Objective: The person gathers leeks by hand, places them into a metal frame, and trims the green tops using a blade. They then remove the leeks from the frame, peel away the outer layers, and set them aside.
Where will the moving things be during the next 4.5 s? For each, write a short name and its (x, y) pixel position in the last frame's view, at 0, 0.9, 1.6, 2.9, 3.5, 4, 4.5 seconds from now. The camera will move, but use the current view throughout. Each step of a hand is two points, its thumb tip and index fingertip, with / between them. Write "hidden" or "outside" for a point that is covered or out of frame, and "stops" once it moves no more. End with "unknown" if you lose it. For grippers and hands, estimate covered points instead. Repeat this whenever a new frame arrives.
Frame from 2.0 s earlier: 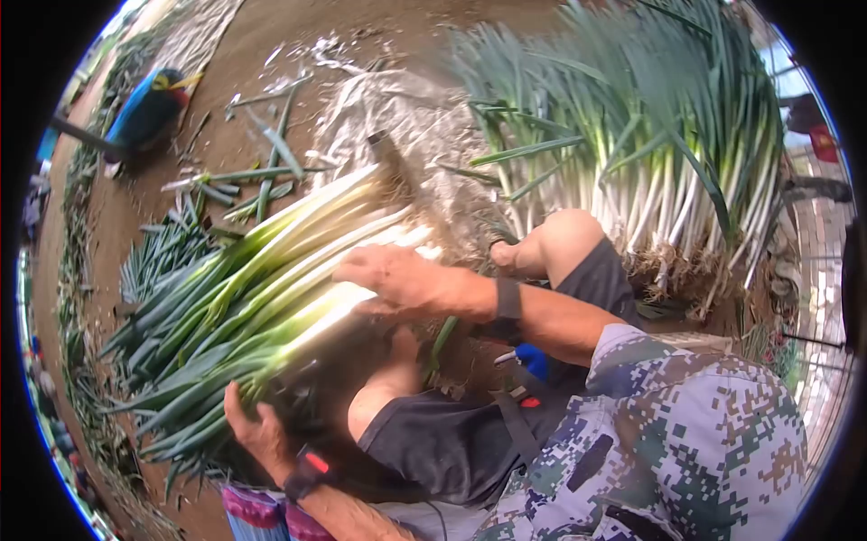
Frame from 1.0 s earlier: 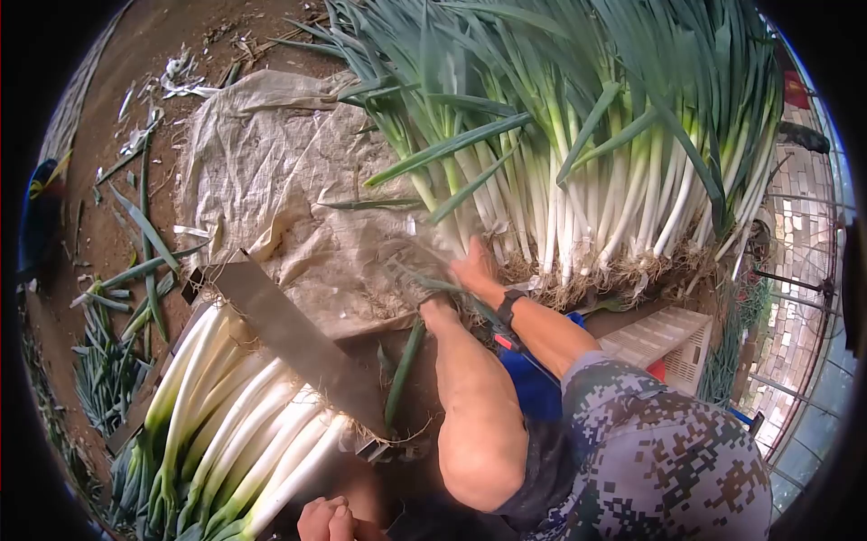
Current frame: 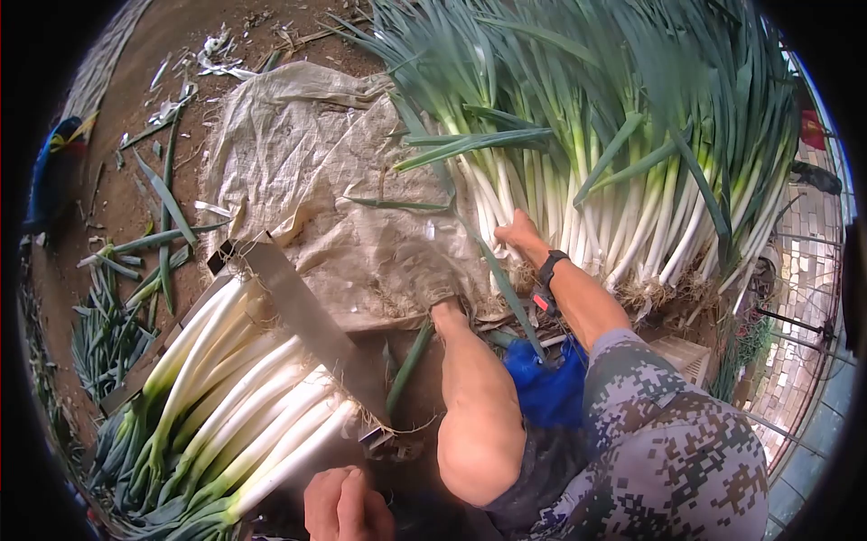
bunch of several leeks: (484, 165) (530, 268) (525, 346) (201, 419) (189, 408) (198, 382) (181, 408)
left hand: (357, 479)/(356, 468) (518, 531)/(499, 515) (552, 519)/(537, 493) outside (180, 497)/(141, 478) (179, 476)/(144, 456) (180, 478)/(144, 460)
right hand: (496, 231)/(507, 221) (559, 385)/(521, 384) (553, 385)/(505, 410) (262, 441)/(226, 416) (217, 405)/(196, 397) outside (432, 224)/(421, 246)

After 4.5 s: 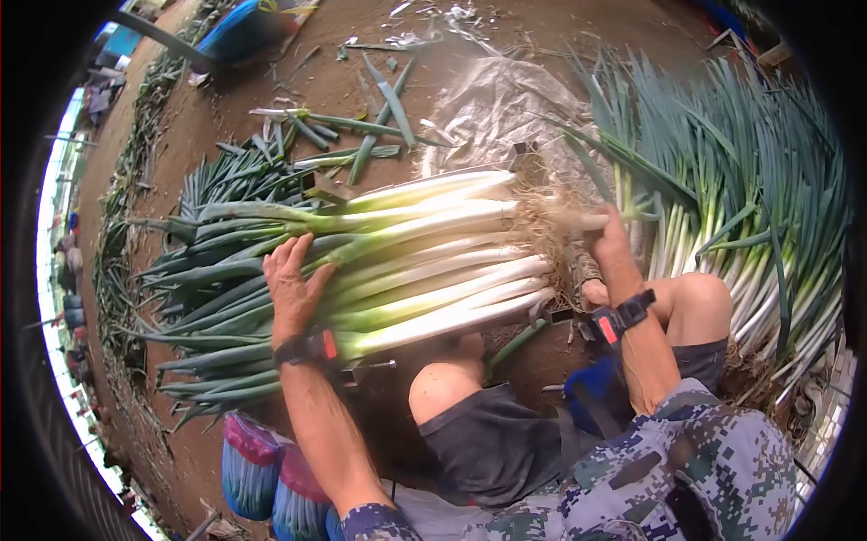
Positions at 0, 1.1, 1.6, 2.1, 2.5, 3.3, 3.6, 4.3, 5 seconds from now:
bunch of several leeks: (355, 233) (344, 262) (335, 262) (356, 258) (345, 261) (324, 271) (303, 275) (302, 284) (309, 277)
left hand: (328, 269)/(307, 235) (313, 324)/(283, 288) (296, 295)/(288, 273) (314, 296)/(301, 277) (304, 283)/(290, 256) (294, 244)/(292, 250) (252, 238)/(245, 241) (185, 281)/(198, 294) (264, 298)/(244, 281)
right hand: (605, 199)/(595, 207) (444, 268)/(444, 251) (424, 229)/(437, 220) (452, 205)/(456, 200) (455, 210)/(455, 203) stops

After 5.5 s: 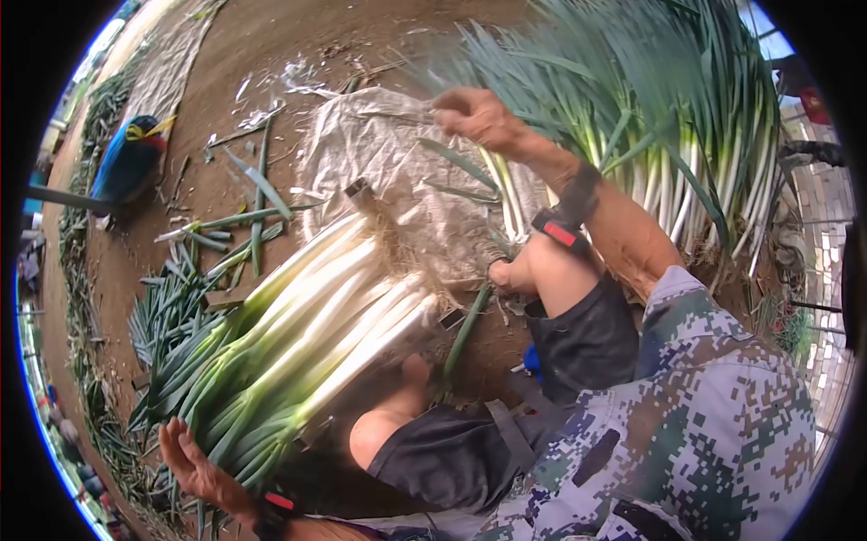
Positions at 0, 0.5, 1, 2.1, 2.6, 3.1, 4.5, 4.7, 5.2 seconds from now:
pair of leeks: (496, 160) (496, 160) (472, 147) (461, 284) (424, 236) (191, 350) (224, 334) (224, 338) (220, 341)
left hand: (179, 441)/(162, 424) (399, 307)/(395, 301) (407, 313)/(402, 297) (532, 381)/(525, 365) (497, 462)/(491, 468) (305, 486)/(279, 482) (194, 366)/(186, 362) stops
right hand: (435, 115)/(432, 108) (494, 225)/(515, 214) (509, 195)/(502, 205) (500, 334)/(482, 352) (432, 242)/(406, 246) (247, 375)/(215, 369) (255, 305)/(254, 293) (263, 306)/(263, 293) (277, 279)/(278, 261)

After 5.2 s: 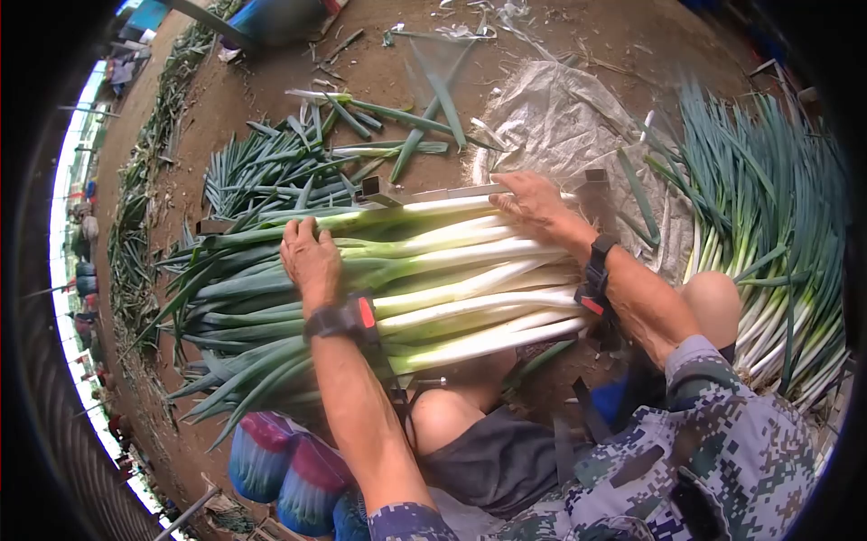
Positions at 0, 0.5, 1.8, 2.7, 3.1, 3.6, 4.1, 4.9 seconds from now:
handful of long leeks: hidden hidden hidden hidden hidden hidden (802, 288) (782, 278)
left hand: (319, 231)/(306, 218) (553, 255)/(546, 223) (730, 319)/(739, 315) (727, 309)/(730, 305) (732, 320)/(734, 314) (734, 320)/(736, 314) (747, 317)/(749, 312) (746, 315)/(746, 311)
right hand: (491, 194)/(493, 178) (740, 463)/(729, 456) (716, 239)/(726, 250) (675, 286)/(671, 273) (768, 348)/(779, 342) (787, 276)/(793, 273) (783, 332)/(790, 343) (779, 290)/(788, 296)

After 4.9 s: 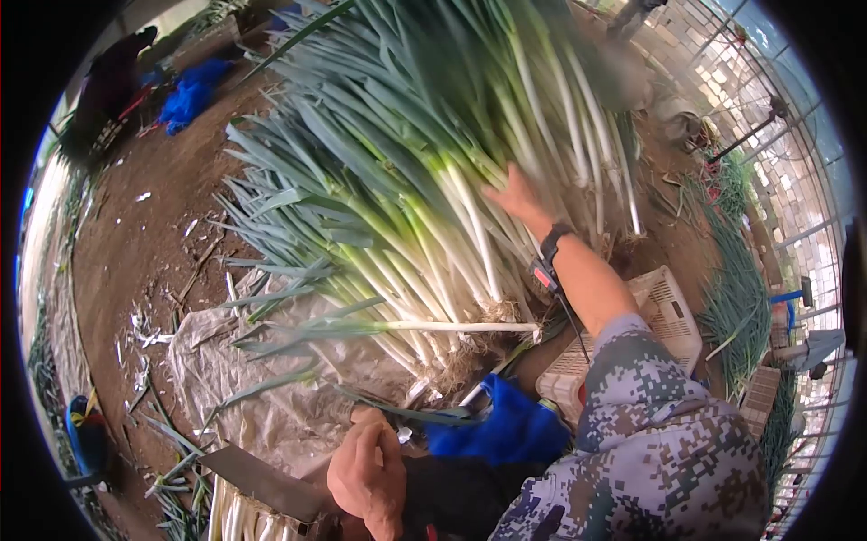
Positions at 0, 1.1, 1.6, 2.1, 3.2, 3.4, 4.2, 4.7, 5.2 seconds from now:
handful of long leeks: (485, 151) (417, 338) (386, 374) (279, 489) outside outside outside outside outside
left hand: (382, 433)/(377, 427) (368, 457)/(362, 453) (358, 485)/(354, 486) outside outside outside outside outside outside
right hand: (486, 180)/(507, 159) (456, 377)/(457, 355) (452, 420)/(452, 410) outside/(302, 511) outside outside/(235, 535) outside outside outside

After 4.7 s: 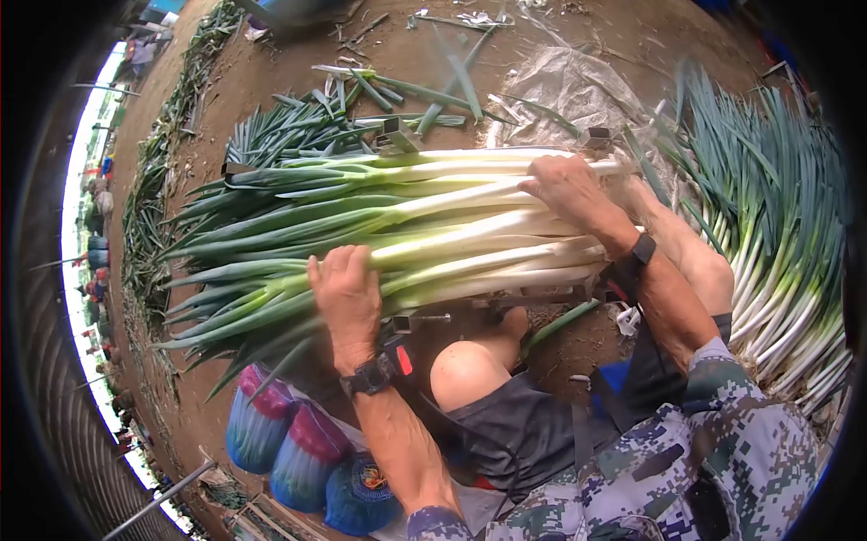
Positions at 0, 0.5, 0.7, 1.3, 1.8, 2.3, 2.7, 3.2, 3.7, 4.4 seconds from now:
handful of long leeks: (393, 246) (387, 237) (379, 220) (401, 178) (400, 188) (395, 250) (427, 238) (394, 225) (374, 288) (433, 280)
left hand: (371, 270)/(366, 248) (362, 254)/(362, 231) (349, 240)/(350, 215) (380, 163)/(368, 150) (346, 181)/(336, 171) (340, 274)/(342, 251) (366, 248)/(359, 223) (368, 242)/(348, 217) (328, 285)/(334, 265) (382, 312)/(380, 283)
right hand: (521, 186)/(539, 180) (507, 199)/(507, 174) (512, 204)/(515, 185) (522, 157)/(531, 153) (542, 212)/(539, 187) (511, 247)/(507, 227) (502, 223)/(504, 207) (509, 190)/(508, 173) (536, 286)/(532, 264) (516, 284)/(512, 261)

